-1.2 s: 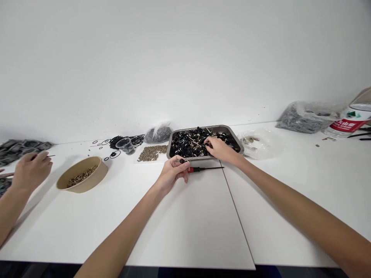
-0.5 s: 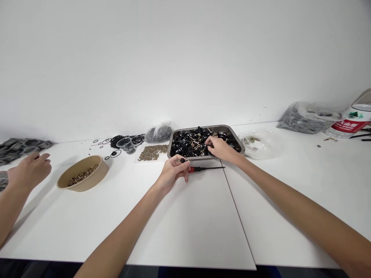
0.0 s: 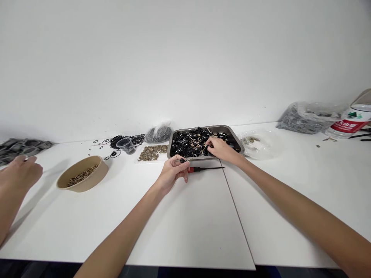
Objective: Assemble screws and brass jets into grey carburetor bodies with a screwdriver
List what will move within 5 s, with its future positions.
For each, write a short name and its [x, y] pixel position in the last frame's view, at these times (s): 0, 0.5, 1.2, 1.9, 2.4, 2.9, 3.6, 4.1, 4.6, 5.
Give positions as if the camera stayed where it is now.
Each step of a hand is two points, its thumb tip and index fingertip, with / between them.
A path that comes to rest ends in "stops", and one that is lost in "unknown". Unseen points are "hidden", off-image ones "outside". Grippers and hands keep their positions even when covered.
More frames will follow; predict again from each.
right hand: [210, 147]/[206, 146] [209, 142]/[209, 146] [209, 142]/[210, 145] [208, 143]/[209, 146] [207, 142]/[209, 143] [219, 129]/[218, 134] [219, 130]/[218, 133] [212, 139]/[210, 137] [213, 147]/[207, 143] [211, 148]/[210, 146]

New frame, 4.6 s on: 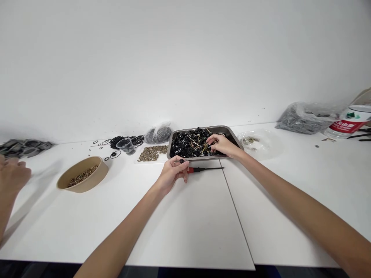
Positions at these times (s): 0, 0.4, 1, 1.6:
right hand: [213, 148]/[207, 143] [211, 149]/[210, 146] [210, 148]/[210, 147] [212, 135]/[214, 136]

